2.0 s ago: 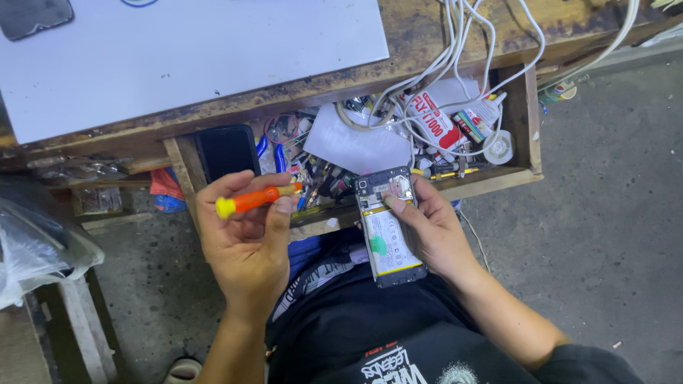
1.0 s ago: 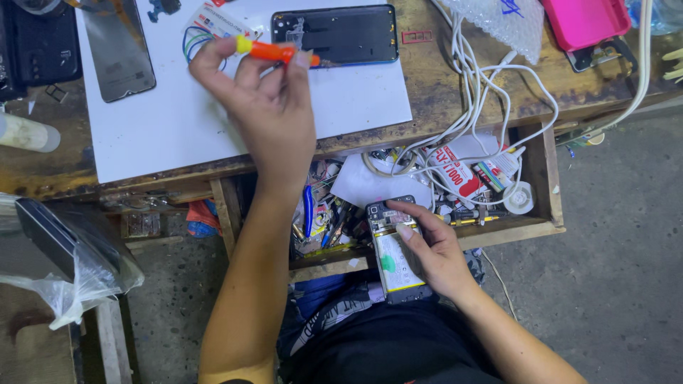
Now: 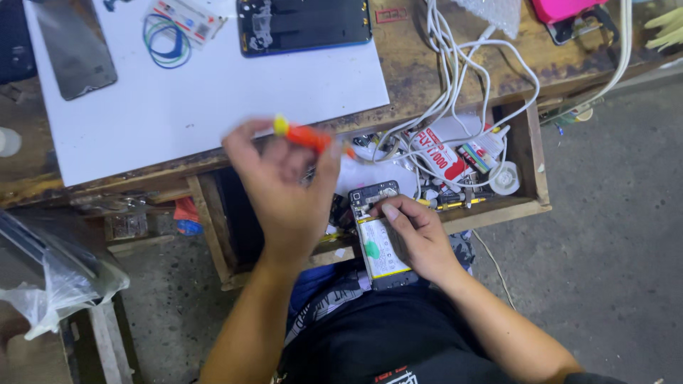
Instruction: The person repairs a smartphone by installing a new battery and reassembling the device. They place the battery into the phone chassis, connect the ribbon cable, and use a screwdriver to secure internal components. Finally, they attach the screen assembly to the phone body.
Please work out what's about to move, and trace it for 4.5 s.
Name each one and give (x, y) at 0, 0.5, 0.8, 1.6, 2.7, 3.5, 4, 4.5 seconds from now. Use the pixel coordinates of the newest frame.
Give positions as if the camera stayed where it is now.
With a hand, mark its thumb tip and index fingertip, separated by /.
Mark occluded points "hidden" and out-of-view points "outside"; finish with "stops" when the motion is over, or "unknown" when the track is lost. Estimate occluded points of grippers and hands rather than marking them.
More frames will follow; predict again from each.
orange screwdriver with yellow cap: (316, 140) (323, 206) (319, 208) (338, 220) (328, 222) (339, 228) (354, 229) (362, 229)
left hand: (333, 149)/(275, 128) (336, 211)/(289, 195) (333, 213)/(284, 200) (353, 225)/(306, 221) (345, 225)/(292, 223) (357, 231)/(315, 233) (365, 237)/(340, 235) (367, 234)/(352, 229)
right hand: (388, 211)/(376, 216) (383, 218)/(376, 221) (384, 214)/(376, 215) (393, 206)/(383, 222) (385, 210)/(373, 181) stops

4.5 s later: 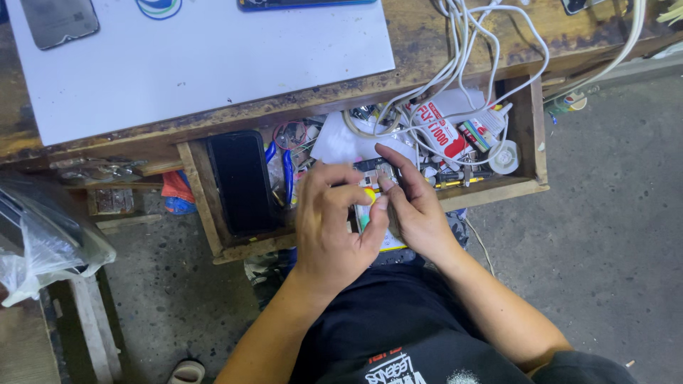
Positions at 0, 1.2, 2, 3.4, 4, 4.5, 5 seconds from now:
orange screwdriver with yellow cap: (369, 194) (366, 184) (276, 65) (321, 170) (323, 175) (331, 188) (331, 188)
left hand: (374, 201)/(360, 192) (377, 197)/(362, 185) (301, 79)/(234, 66) (332, 172)/(283, 156) (334, 179)/(286, 163) (344, 196)/(294, 186) (345, 193)/(297, 180)
right hand: (385, 182)/(379, 149) (385, 183)/(380, 149) (384, 182)/(374, 153) (388, 179)/(374, 187) (376, 190)/(370, 194) (385, 183)/(375, 195) (383, 187)/(374, 197)

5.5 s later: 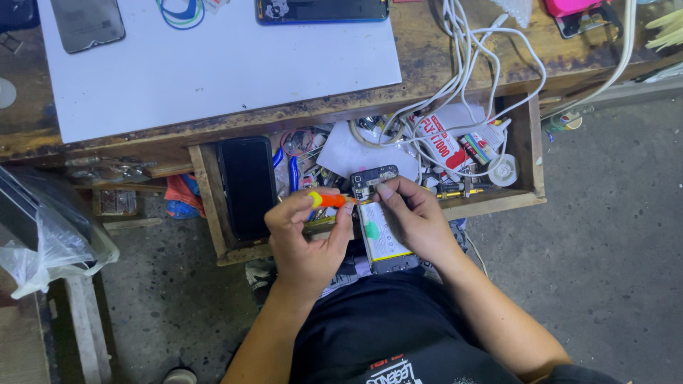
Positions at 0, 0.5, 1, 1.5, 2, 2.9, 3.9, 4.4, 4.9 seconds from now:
left hand: (350, 206)/(308, 198) (349, 207)/(315, 199) (353, 205)/(320, 203) (349, 205)/(317, 196) (341, 196)/(297, 178) (358, 205)/(313, 195) (361, 206)/(315, 192) (346, 208)/(312, 206) (350, 209)/(317, 207)
right hand: (385, 192)/(377, 201) (383, 190)/(376, 201) (382, 190)/(375, 198) (381, 190)/(375, 197) (389, 194)/(378, 204) (397, 186)/(392, 205) (395, 185)/(386, 202) stops

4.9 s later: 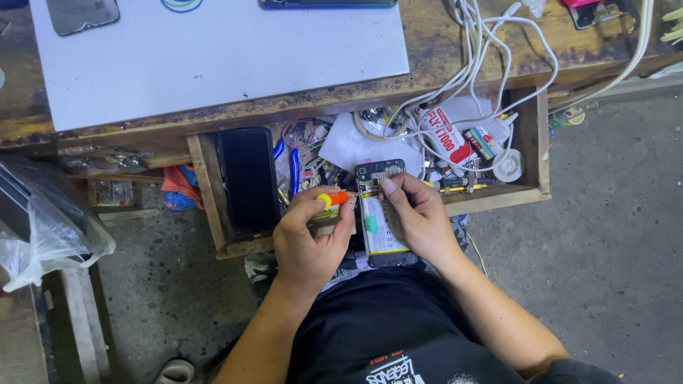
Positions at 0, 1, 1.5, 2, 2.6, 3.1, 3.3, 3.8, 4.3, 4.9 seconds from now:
orange screwdriver with yellow cap: (338, 198) (347, 195) (357, 193) (348, 193) (348, 187) (343, 195) (348, 194) (346, 193) (339, 187) (367, 187)
left hand: (352, 204)/(319, 202) (353, 197)/(334, 189) (358, 199)/(345, 190) (355, 197)/(340, 189) (358, 201)/(333, 188) (353, 203)/(309, 196) (358, 202)/(315, 193) (358, 199)/(313, 190) (351, 194)/(306, 189) (377, 192)/(344, 186)
right hand: (388, 186)/(383, 199) (384, 188)/(379, 199) (383, 190)/(379, 198) (382, 191)/(379, 197) (379, 192)/(376, 194) (399, 179)/(393, 203) (402, 180)/(395, 204) (396, 183)/(390, 207) (392, 203)/(387, 145) (383, 202)/(389, 145)

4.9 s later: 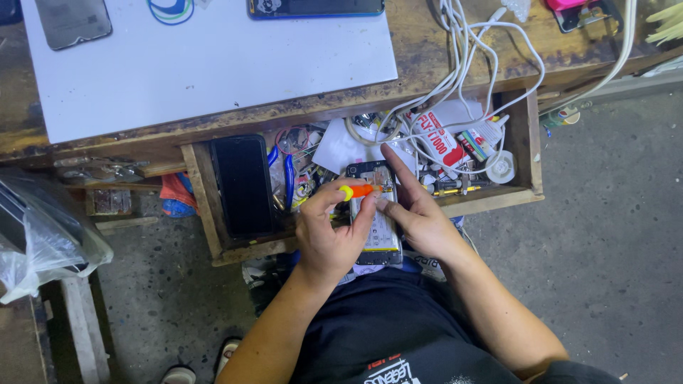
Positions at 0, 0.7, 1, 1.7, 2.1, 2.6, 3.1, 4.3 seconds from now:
orange screwdriver with yellow cap: (363, 190) (350, 179) (344, 173) (347, 172) (347, 172) (347, 172) (347, 172) (336, 183)
left hand: (373, 195)/(339, 189) (361, 184)/(320, 171) (351, 170)/(313, 164) (354, 168)/(318, 163) (353, 166)/(317, 162) (354, 166)/(318, 162) (354, 169)/(317, 164) (348, 184)/(304, 183)
right hand: (380, 205)/(385, 149) (381, 206)/(386, 147) (379, 206)/(385, 146) (380, 206)/(385, 147) (380, 206)/(386, 147) (380, 206)/(385, 147) (395, 207)/(386, 150) (397, 185)/(390, 149)

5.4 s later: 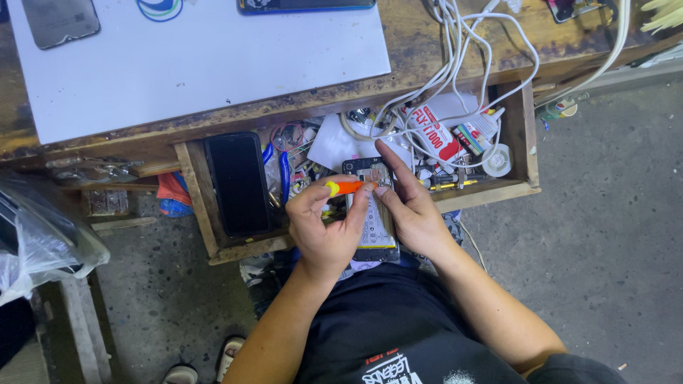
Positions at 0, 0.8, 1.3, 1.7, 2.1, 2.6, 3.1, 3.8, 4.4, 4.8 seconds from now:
orange screwdriver with yellow cap: (352, 187) (386, 192) (385, 188) (384, 186) (381, 181) (379, 187) (285, 193) stops
opened smartphone with exposed battery: (371, 210) (371, 210) (371, 209) (371, 209) (368, 209) (367, 207) (390, 190) (365, 190) (347, 202) (346, 224)
left hand: (367, 190)/(328, 187) (396, 200)/(380, 191) (391, 196)/(379, 184) (391, 188)/(377, 182) (390, 193)/(379, 179) (385, 194)/(370, 186) (377, 240)/(351, 196) (350, 223)/(344, 203) (365, 231)/(339, 170) (334, 252)/(363, 188)
right hand: (378, 190)/(380, 144) (376, 191)/(379, 142) (373, 195)/(375, 145) (375, 188)/(375, 145) (371, 190)/(375, 141) (375, 190)/(377, 143) (406, 176)/(420, 134) (384, 194)/(375, 180) (377, 211)/(367, 198) (363, 247)/(358, 216)

